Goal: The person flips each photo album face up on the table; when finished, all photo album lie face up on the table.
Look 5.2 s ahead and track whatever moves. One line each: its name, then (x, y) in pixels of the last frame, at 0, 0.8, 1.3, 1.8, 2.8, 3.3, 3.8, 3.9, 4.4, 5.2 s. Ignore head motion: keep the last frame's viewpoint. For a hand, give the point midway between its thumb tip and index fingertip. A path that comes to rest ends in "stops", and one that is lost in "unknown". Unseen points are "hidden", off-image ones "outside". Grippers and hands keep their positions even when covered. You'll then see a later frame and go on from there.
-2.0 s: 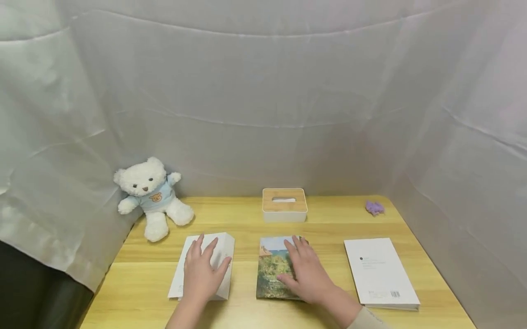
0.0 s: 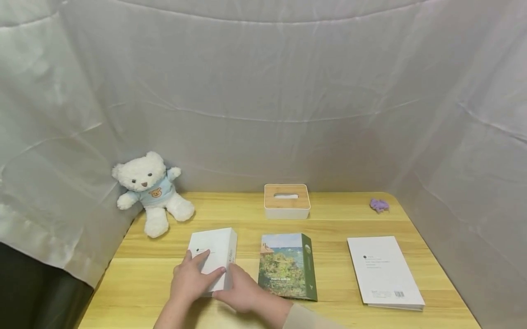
white photo album: (211, 261) (215, 258) (220, 256) (222, 256) (224, 254) (218, 253) (215, 253) (214, 254) (210, 254) (206, 253)
left hand: (218, 260) (220, 255) (222, 254) (221, 252) (219, 247) (214, 247) (218, 248) (217, 247) (213, 246) (209, 245)
right hand: (218, 279) (228, 268) (232, 264) (235, 263) (234, 253) (228, 255) (225, 257) (224, 259) (218, 264) (217, 271)

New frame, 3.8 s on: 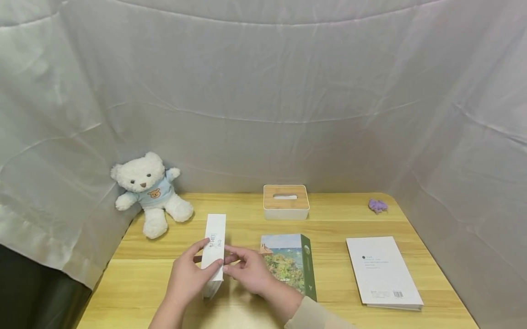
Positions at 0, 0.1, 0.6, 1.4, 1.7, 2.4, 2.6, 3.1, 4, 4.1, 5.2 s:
white photo album: (214, 254) (214, 254) (209, 254) (206, 254) (208, 253) (205, 255) (203, 255) (201, 256) (200, 259) (200, 260) (199, 265)
left hand: (217, 248) (217, 248) (213, 247) (209, 246) (206, 246) (198, 246) (197, 247) (192, 249) (187, 255) (186, 255) (186, 266)
right hand: (224, 257) (223, 260) (218, 265) (216, 272) (217, 276) (218, 276) (217, 275) (216, 275) (215, 279) stops

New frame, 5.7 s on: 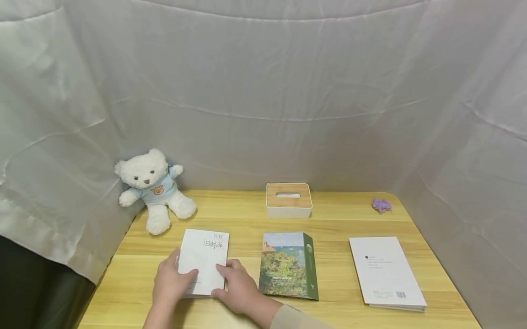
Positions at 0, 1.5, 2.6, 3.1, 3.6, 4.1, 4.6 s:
green photo album with landscape cover: (288, 265) (288, 265) (290, 265) (294, 263) (295, 262) (297, 261) (301, 260)
left hand: (188, 260) (247, 251) (280, 274) (287, 273) (291, 274) (292, 272) (296, 272)
right hand: (215, 278) (300, 254) (306, 262) (313, 258) (315, 257) (315, 255) (317, 253)

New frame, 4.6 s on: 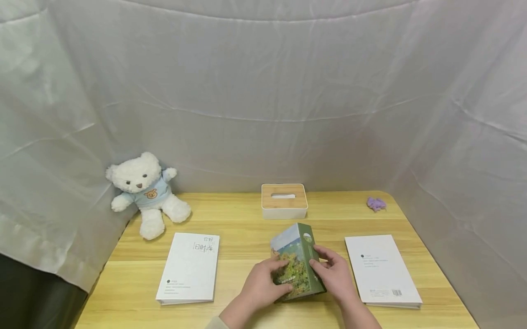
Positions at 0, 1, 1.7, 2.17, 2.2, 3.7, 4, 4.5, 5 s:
green photo album with landscape cover: (297, 260) (296, 258) (293, 256) (291, 256) (291, 256) (284, 257) stops
left hand: (293, 273) (298, 259) (298, 259) (296, 260) (296, 260) (286, 258) (284, 260) (281, 260) (277, 263)
right hand: (313, 253) (311, 252) (306, 256) (303, 256) (303, 256) (297, 267) (297, 268) (296, 270) (294, 274)

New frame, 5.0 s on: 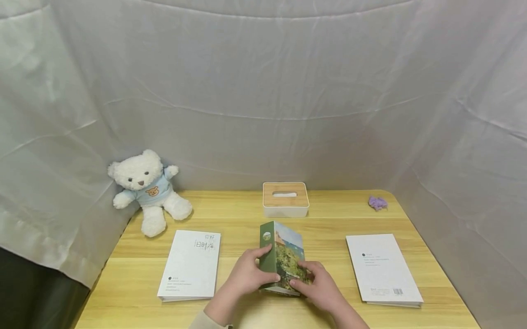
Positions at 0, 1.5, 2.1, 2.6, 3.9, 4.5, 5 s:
green photo album with landscape cover: (282, 258) (279, 262) (279, 262) (279, 262) (271, 263) stops
left hand: (278, 261) (269, 265) (267, 266) (265, 267) (257, 247) (327, 267) (359, 291)
right hand: (295, 272) (294, 278) (293, 279) (293, 280) (302, 274) (373, 264) (409, 278)

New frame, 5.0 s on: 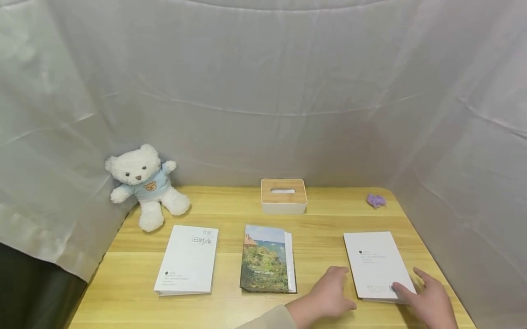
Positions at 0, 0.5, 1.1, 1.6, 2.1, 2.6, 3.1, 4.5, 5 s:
white photo album: (379, 266) (379, 266) (381, 265) (379, 260) (380, 259) (380, 256) (378, 254) (370, 251) (369, 250)
left hand: (355, 288) (369, 294) (377, 299) (373, 291) (372, 291) (377, 280) (386, 272) (384, 266) (383, 263)
right hand: (406, 276) (399, 281) (402, 278) (411, 268) (408, 269) (410, 264) (414, 262) (387, 266) (383, 274)

